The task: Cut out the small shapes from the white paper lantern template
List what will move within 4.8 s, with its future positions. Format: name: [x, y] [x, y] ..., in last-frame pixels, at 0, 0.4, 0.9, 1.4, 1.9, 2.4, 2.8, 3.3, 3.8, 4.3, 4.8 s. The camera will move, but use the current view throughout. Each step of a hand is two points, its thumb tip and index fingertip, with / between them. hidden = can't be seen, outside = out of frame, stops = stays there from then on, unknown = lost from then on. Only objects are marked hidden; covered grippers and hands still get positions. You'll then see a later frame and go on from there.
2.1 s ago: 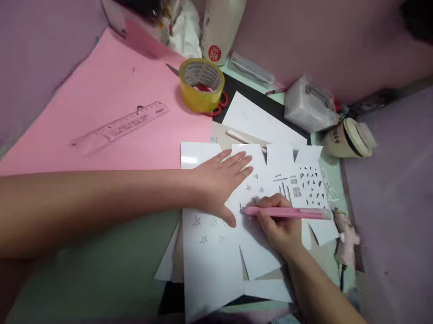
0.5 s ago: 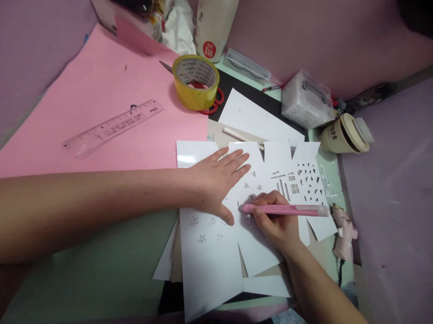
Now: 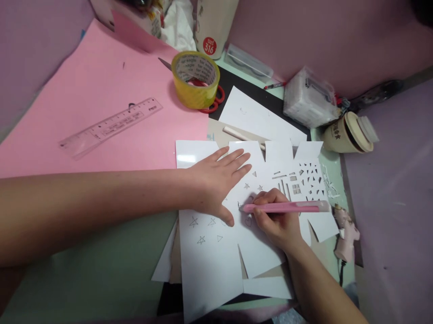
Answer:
pink craft knife: [285, 207] [286, 207] [286, 210] [284, 209] [285, 207] [306, 215] [263, 218] [260, 216] [399, 229] [394, 241] [299, 231]
white paper lantern template: [250, 203] [251, 204] [251, 204] [250, 203] [250, 204] [251, 203] [251, 204] [251, 204] [252, 205] [254, 204] [261, 205]
left hand: [236, 223]/[254, 168] [236, 225]/[253, 168] [237, 223]/[254, 169] [237, 223]/[252, 167] [236, 222]/[253, 168] [237, 221]/[252, 166] [237, 222]/[253, 169] [236, 224]/[251, 168] [233, 224]/[251, 167] [234, 222]/[256, 176] outside
right hand: [254, 208]/[260, 211] [255, 205]/[263, 210] [257, 208]/[261, 210] [254, 209]/[259, 211] [255, 206]/[261, 210] [272, 204]/[273, 204] [245, 211]/[251, 214] [245, 209]/[252, 214] [365, 196]/[393, 213] [369, 216]/[380, 221] [285, 230]/[287, 224]

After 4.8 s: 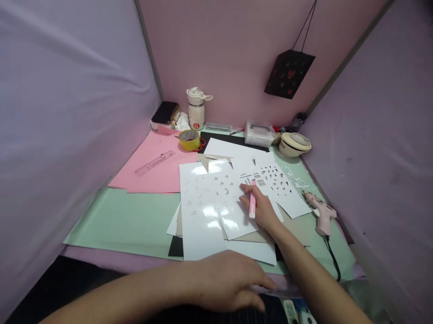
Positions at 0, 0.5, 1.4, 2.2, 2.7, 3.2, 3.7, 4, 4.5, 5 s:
pink craft knife: [253, 198] [254, 203] outside [331, 228] [299, 213] [259, 187] stops
left hand: [269, 309]/[278, 299] [263, 312]/[255, 314] unknown
right hand: [243, 198]/[246, 196] [246, 200]/[247, 198] [372, 258]/[425, 249] unknown

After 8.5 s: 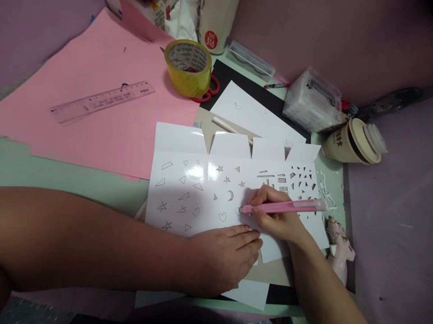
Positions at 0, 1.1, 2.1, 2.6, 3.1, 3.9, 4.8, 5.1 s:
pink craft knife: [283, 207] [285, 207] [287, 211] [290, 220] [290, 220] [287, 240] [283, 243] [281, 246]
left hand: [246, 278]/[259, 255] [245, 278]/[259, 254] [243, 281]/[258, 255] [242, 281]/[259, 254] [245, 278]/[259, 254] [242, 278]/[256, 255] [241, 281]/[252, 255] [214, 307]/[249, 261]
right hand: [250, 209]/[259, 212] [250, 207]/[260, 211] [253, 207]/[262, 215] [252, 213]/[249, 212] [253, 210]/[250, 212] [251, 214]/[252, 222] [249, 214]/[256, 225] [247, 217]/[250, 220]

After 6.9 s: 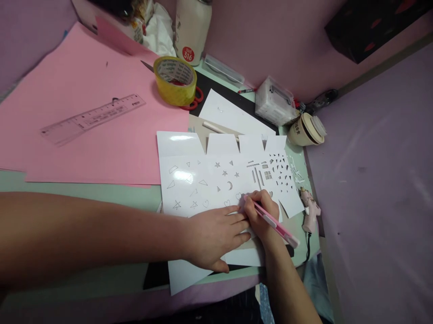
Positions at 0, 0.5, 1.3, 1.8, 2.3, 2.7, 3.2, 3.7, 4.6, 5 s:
pink craft knife: [270, 220] [271, 221] [272, 222] [270, 225] [271, 225] [271, 228] [270, 228] [271, 229] [282, 202] [274, 205]
right hand: [247, 199]/[251, 206] [247, 199]/[251, 208] [247, 200]/[252, 208] [249, 199]/[250, 208] [248, 200]/[252, 209] [248, 202]/[252, 212] [248, 202]/[251, 212] [248, 202]/[253, 214] [252, 195]/[254, 194] [247, 198]/[254, 201]

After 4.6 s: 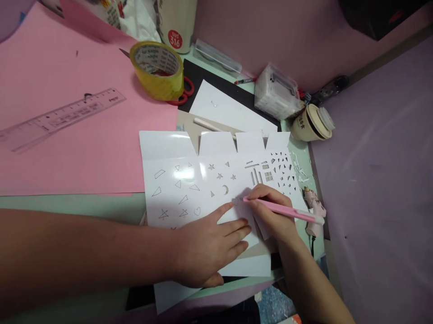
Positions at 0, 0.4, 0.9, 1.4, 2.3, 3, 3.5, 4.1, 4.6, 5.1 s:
pink craft knife: [283, 210] [274, 214] [274, 213] [274, 211] [278, 214] [276, 216] [276, 217] [276, 216] [279, 215] hidden
right hand: [250, 201]/[251, 200] [243, 205]/[251, 208] [243, 206]/[251, 209] [242, 203]/[252, 207] [245, 198]/[256, 209] [243, 201]/[252, 207] [243, 202]/[251, 208] [242, 201]/[252, 208] [245, 198]/[255, 208] unknown

